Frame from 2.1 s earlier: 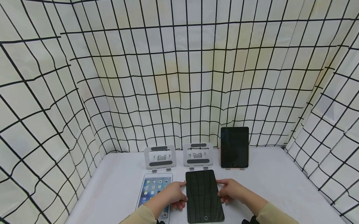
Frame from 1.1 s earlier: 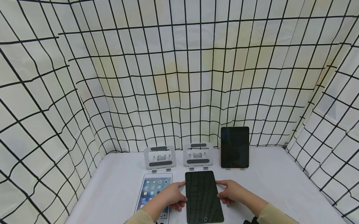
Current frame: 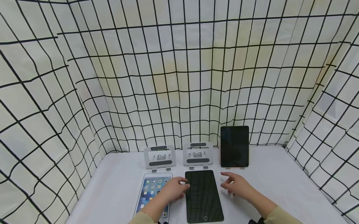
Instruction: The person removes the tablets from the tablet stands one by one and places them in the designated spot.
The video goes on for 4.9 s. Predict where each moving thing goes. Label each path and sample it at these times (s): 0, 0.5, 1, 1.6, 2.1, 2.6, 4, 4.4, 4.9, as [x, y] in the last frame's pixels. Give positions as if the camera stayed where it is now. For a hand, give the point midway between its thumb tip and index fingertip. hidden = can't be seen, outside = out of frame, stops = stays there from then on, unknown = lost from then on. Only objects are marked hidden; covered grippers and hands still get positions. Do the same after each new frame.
left hand: [182, 182] [186, 178] [190, 174] [196, 167] [200, 164] [206, 157] [216, 145] stops
right hand: [213, 179] [218, 174] [224, 171] [231, 163] [237, 157] [239, 151] [240, 143] stops

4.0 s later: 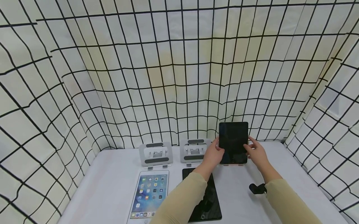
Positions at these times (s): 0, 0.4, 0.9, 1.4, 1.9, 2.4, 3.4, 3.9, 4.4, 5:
black tablet: [233, 143] [233, 143] [234, 143] [235, 144] [235, 144] [235, 144] [236, 144] [236, 147] [235, 149] [235, 156]
left hand: [214, 142] [213, 141] [214, 141] [214, 141] [213, 140] [213, 140] [214, 140] [214, 141] [213, 144] [212, 149]
right hand: [238, 139] [238, 139] [239, 140] [241, 142] [242, 142] [242, 142] [244, 141] [244, 143] [244, 145] [243, 150]

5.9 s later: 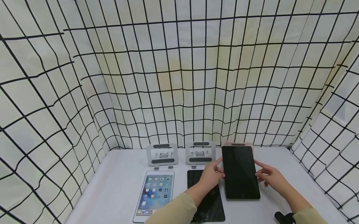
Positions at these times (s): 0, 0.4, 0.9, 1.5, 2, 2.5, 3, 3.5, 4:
black tablet: [240, 172] [243, 178] [244, 186] [249, 192] [251, 194] stops
left hand: [216, 165] [218, 171] [218, 177] [223, 185] [224, 188] stops
right hand: [247, 166] [249, 172] [250, 178] [254, 183] [255, 186] [256, 186] stops

